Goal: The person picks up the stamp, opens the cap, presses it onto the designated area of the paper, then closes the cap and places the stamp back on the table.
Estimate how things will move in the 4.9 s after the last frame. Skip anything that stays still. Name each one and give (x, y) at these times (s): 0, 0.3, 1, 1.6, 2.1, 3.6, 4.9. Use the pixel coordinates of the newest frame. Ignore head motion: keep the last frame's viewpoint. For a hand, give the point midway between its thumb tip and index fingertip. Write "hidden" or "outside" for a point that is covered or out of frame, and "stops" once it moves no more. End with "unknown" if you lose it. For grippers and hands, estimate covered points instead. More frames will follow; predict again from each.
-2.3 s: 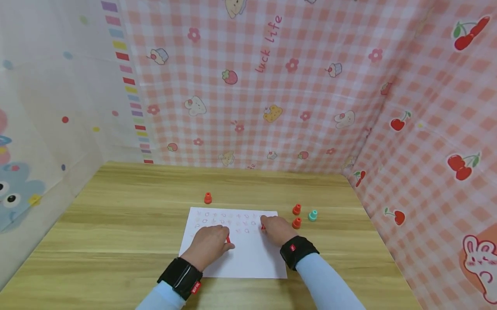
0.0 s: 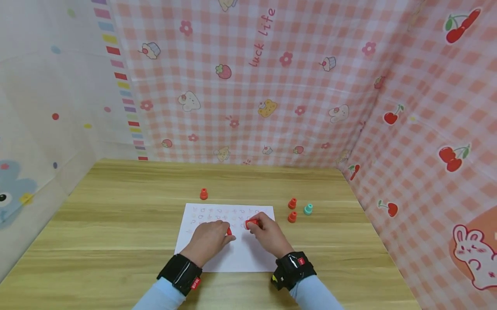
red stamp: (252, 223) (244, 226) (236, 229) (235, 227) (246, 224) (307, 220) hidden
red stamp cap: (229, 232) (230, 231) (230, 231) (230, 229) (242, 225) hidden hidden
left hand: (230, 235) (231, 234) (232, 232) (231, 231) (226, 232) (213, 235) (212, 237)
right hand: (247, 221) (240, 223) (233, 226) (232, 224) (244, 220) (302, 219) (300, 207)

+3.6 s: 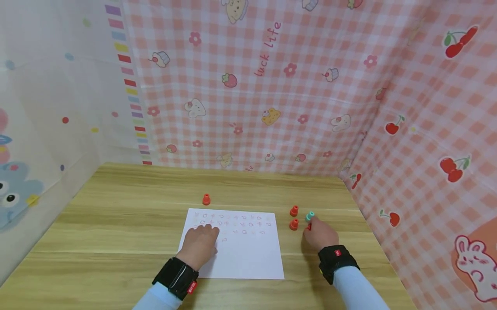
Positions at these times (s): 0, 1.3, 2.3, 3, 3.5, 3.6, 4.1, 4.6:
red stamp: (206, 199) (206, 199) (206, 199) (206, 199) (206, 199) (206, 199) (203, 203) (218, 202)
left hand: (215, 240) (214, 242) (210, 243) (210, 243) (206, 243) (206, 244) (203, 245) (207, 243)
right hand: (304, 226) (302, 214) (249, 199) (225, 197) (212, 196) (210, 196) (207, 198) (220, 197)

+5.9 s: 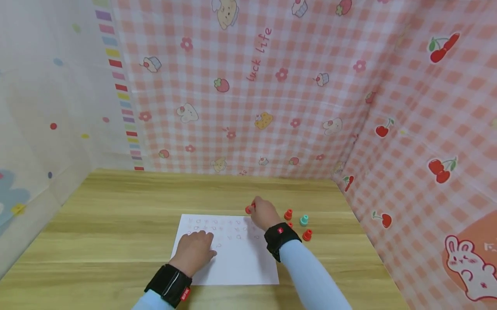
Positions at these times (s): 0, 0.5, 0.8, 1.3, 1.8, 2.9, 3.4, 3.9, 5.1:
red stamp: (249, 208) (254, 219) (252, 228) (241, 240) (231, 242) (229, 239) (235, 234) (253, 226) (266, 232)
left hand: (213, 247) (216, 244) (219, 244) (222, 243) (225, 243) (224, 242) (222, 243) stops
right hand: (249, 205) (253, 215) (251, 224) (240, 235) (232, 237) (226, 235) (234, 230) (252, 222) (265, 229)

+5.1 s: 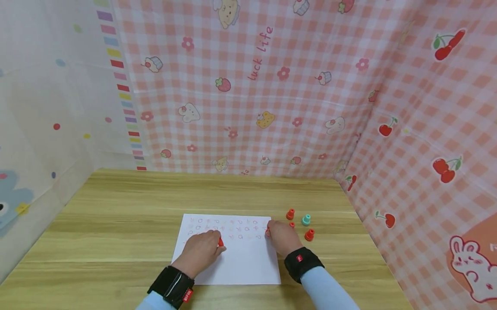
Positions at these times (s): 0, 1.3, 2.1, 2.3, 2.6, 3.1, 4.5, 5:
red stamp: (268, 232) (267, 232) (266, 231) (266, 231) (266, 231) (268, 218) (236, 235) (234, 235)
right hand: (266, 229) (264, 231) (262, 230) (263, 230) (263, 229) (263, 217) (233, 234) (231, 234)

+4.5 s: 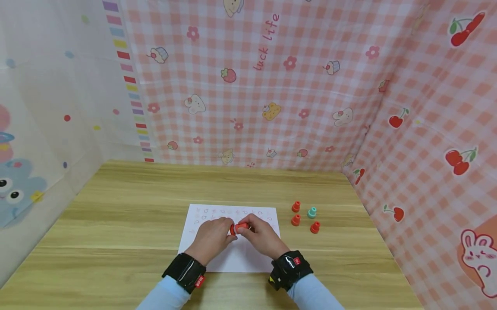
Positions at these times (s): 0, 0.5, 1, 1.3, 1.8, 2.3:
red stamp: (241, 226) (239, 227) (239, 226) (245, 225) (270, 220) (293, 225)
red stamp cap: (232, 229) (233, 229) (233, 228) (240, 227) (266, 223) hidden
left hand: (233, 231) (235, 231) (235, 230) (233, 229) (222, 232) (216, 234)
right hand: (238, 225) (236, 225) (235, 225) (241, 223) (265, 219) (289, 224)

